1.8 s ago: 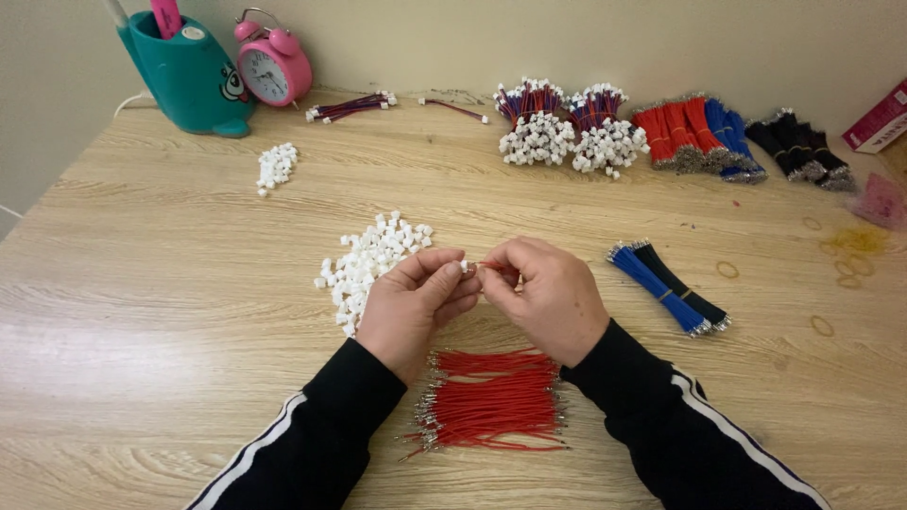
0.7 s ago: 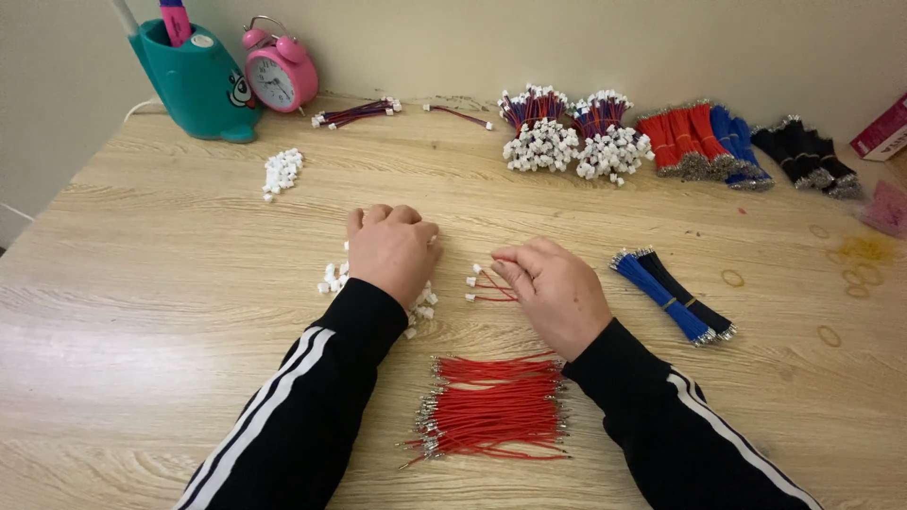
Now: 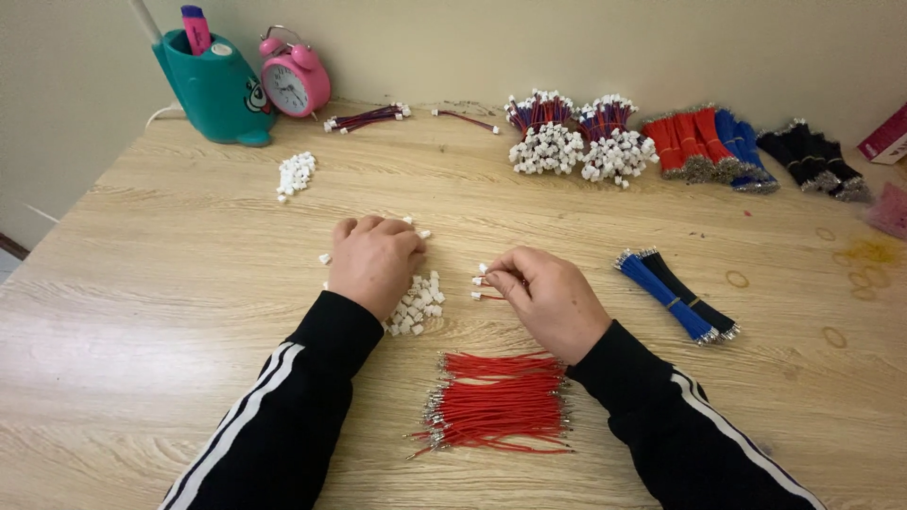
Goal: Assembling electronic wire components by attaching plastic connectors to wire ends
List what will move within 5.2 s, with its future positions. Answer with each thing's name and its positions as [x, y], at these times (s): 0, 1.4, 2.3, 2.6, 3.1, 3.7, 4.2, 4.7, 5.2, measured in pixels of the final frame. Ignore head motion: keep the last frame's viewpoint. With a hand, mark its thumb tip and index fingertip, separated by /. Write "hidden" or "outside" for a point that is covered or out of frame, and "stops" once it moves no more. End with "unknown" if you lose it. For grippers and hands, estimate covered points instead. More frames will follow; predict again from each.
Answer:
small bunch of red wires: [496, 276] [495, 274] [490, 276] [490, 276] [494, 277] hidden hidden [496, 282] [506, 256]
small bunch of red wires: [502, 364] [502, 364] [502, 364] [502, 364] [502, 364] [502, 364] [502, 364] [502, 364] [484, 358]
white plastic connector: [482, 268] [481, 268] [481, 267] [481, 268] [483, 268] [481, 268] [479, 268] [484, 272] [491, 242]
white plastic connector: hidden [456, 267] [463, 277] [466, 278] [466, 278] [470, 276] [471, 275] [478, 282] [480, 256]
left hand: [420, 259]/[420, 254] [455, 272]/[459, 260] [461, 283]/[465, 266] [463, 285]/[467, 268] [464, 284]/[466, 268] [470, 282]/[469, 267] [464, 276]/[465, 261] [443, 306]/[439, 299] [453, 301]/[459, 296]
right hand: [490, 276]/[490, 274] [493, 275]/[490, 272] [487, 278]/[487, 278] [488, 280]/[487, 281] [486, 282]/[488, 285] [485, 280]/[490, 285] [484, 278]/[488, 282] [483, 323]/[487, 312] [489, 356]/[505, 350]

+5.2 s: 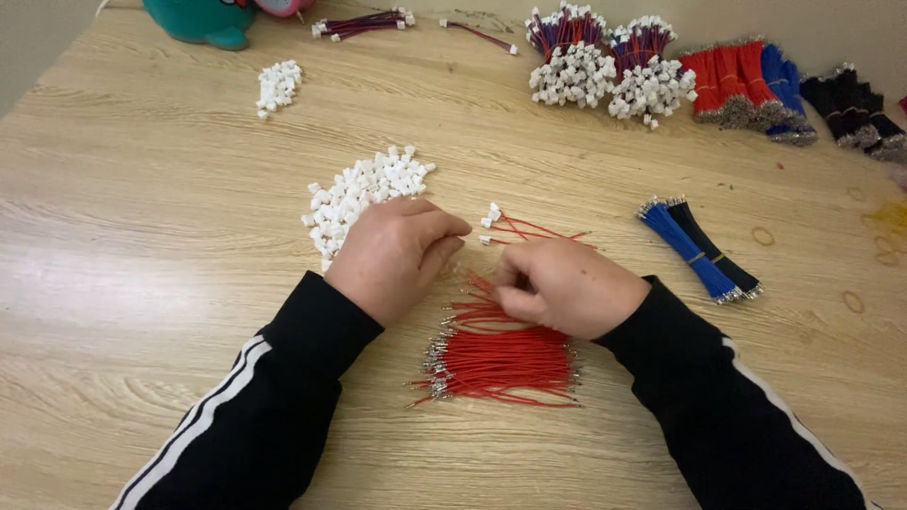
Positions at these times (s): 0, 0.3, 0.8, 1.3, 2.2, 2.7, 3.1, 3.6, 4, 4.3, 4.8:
small bunch of red wires: [489, 300] [488, 247] [491, 237] [493, 233] [497, 225] [499, 221] [495, 223] [505, 218] [510, 220] [515, 220] [519, 224]
left hand: [458, 237]/[465, 233] [445, 230]/[470, 201] [467, 240]/[476, 219] [483, 198]/[495, 181] [419, 232]/[416, 224] [458, 234]/[469, 217] [480, 228]/[479, 217] [473, 227]/[479, 210] [469, 230]/[464, 191] stops
right hand: [494, 299]/[510, 293] [505, 261]/[497, 252] [499, 239]/[491, 239] [473, 261]/[459, 266] [489, 226]/[481, 230] [497, 233]/[492, 233] [489, 237]/[484, 229] [496, 227]/[493, 227] [497, 230]/[496, 236] [501, 232]/[501, 240] [503, 237]/[500, 244]

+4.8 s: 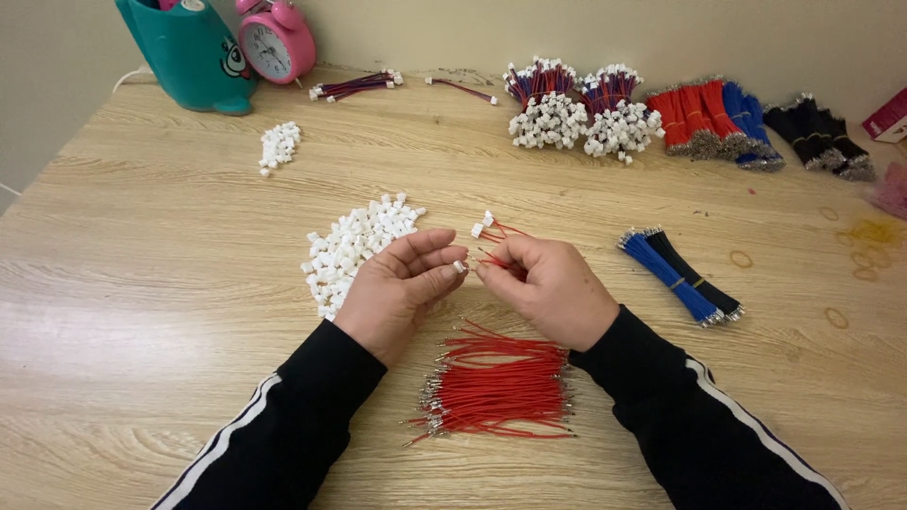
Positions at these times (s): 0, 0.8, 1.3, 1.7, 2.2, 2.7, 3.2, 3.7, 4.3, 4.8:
white plastic connector: [459, 265] [462, 272] [462, 267] [478, 267] [477, 264] [475, 266] hidden hidden hidden hidden
left hand: [457, 273]/[449, 234] [461, 277]/[452, 233] [456, 264]/[445, 224] [422, 281]/[413, 264] [404, 274]/[404, 267] [399, 308]/[390, 302] [440, 260]/[442, 249] [447, 266]/[448, 243] [457, 273]/[457, 245] [465, 277]/[465, 245]
right hand: [487, 276]/[486, 282] [481, 276]/[487, 280] [482, 272]/[480, 275] [506, 236]/[498, 236] [484, 263]/[474, 257] [489, 281]/[480, 276] [490, 269]/[480, 265] [485, 272]/[479, 267] [484, 273]/[487, 274] [481, 275]/[484, 276]

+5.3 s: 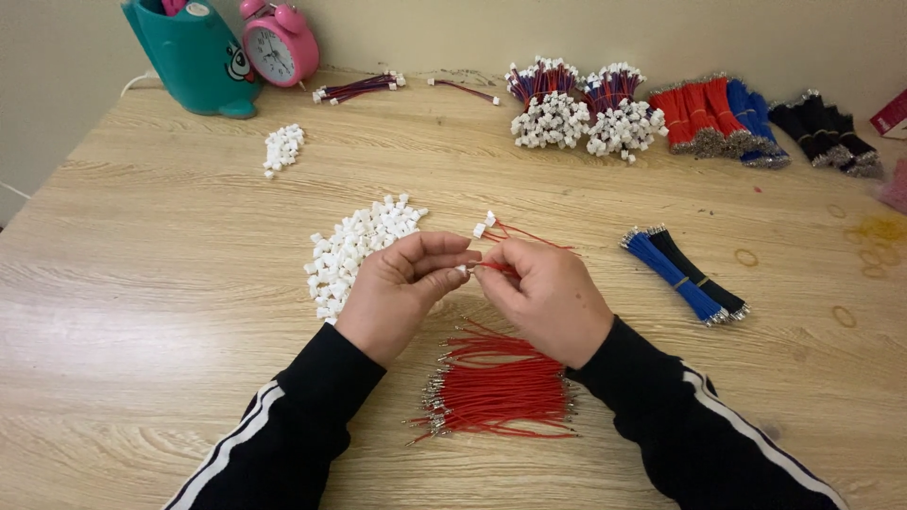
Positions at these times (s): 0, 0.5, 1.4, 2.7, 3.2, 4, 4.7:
white plastic connector: [462, 268] [478, 261] [482, 249] [484, 249] [484, 248] hidden hidden
left hand: [464, 272]/[466, 237] [436, 284]/[443, 253] [467, 279]/[468, 267] [452, 258]/[462, 254] [459, 260]/[466, 259] [418, 207]/[417, 194] [460, 229]/[457, 223]
right hand: [483, 275]/[483, 277] [501, 260]/[495, 260] [482, 274]/[482, 275] [480, 275]/[480, 274] [482, 276]/[485, 277] [506, 252]/[503, 254] [499, 252]/[498, 248]

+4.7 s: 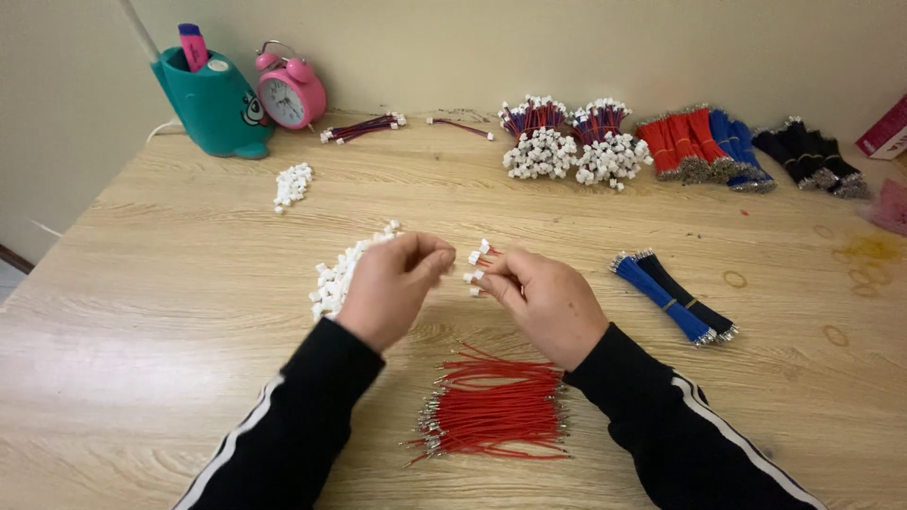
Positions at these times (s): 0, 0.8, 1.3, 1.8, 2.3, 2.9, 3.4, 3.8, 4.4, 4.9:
small bunch of red wires: [492, 283] [458, 285] [463, 283] [469, 281] [470, 278] [479, 278] [469, 280] [465, 280] [474, 293] [486, 301]
small bunch of red wires: hidden hidden hidden hidden hidden hidden hidden [493, 365] [493, 365] [477, 351]
white plastic connector: hidden [457, 280] [453, 280] [458, 280] [463, 280] [463, 282] [465, 284] [464, 282] [473, 298] [473, 298]
left hand: [452, 257]/[450, 252] [448, 275]/[463, 274] [443, 273]/[457, 271] [446, 276]/[459, 272] [452, 276]/[460, 271] [453, 279]/[463, 274] [459, 278]/[467, 276] [456, 278]/[465, 277] [449, 289]/[450, 262] [474, 377]/[460, 343]
right hand: [487, 278]/[487, 275] [461, 289]/[458, 287] [473, 287]/[472, 289] [476, 288]/[478, 294] [475, 289]/[480, 297] [480, 285]/[487, 297] [474, 288]/[475, 292] [476, 286]/[479, 295] [487, 325]/[493, 306] [496, 361]/[508, 353]

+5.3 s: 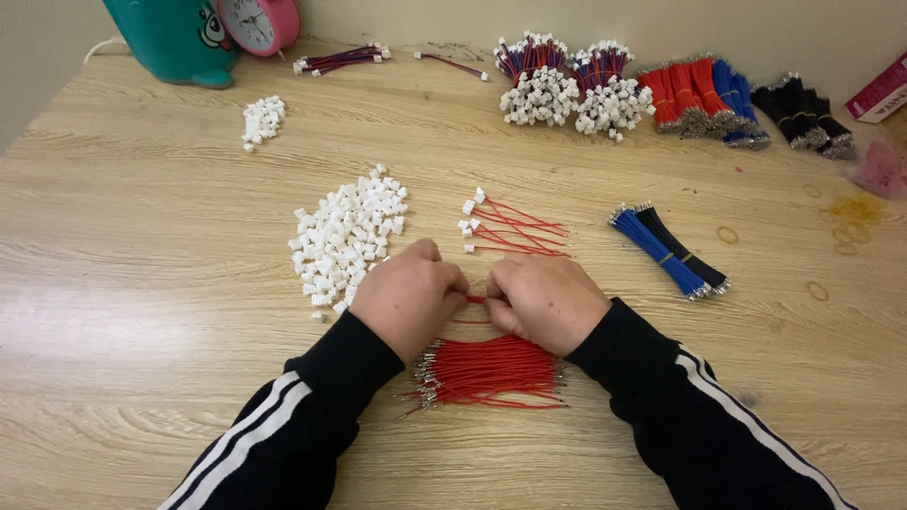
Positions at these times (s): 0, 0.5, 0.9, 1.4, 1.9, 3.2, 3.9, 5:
small bunch of red wires: [476, 299] [477, 292] [489, 261] [535, 245] [538, 241] [480, 233] [466, 250] [480, 243]
left hand: [458, 297]/[457, 293] [468, 290]/[455, 287] [458, 293]/[458, 245] [492, 337]/[487, 329] [475, 326]/[473, 312] [401, 196]/[412, 182] [453, 242]/[454, 240] [449, 253]/[450, 255]
right hand: [491, 310]/[503, 300] [485, 299]/[493, 291] [498, 270]/[500, 265] [529, 217]/[516, 217] [539, 205]/[529, 204] [474, 242]/[460, 243] [460, 262]/[456, 263] [465, 258]/[464, 255]

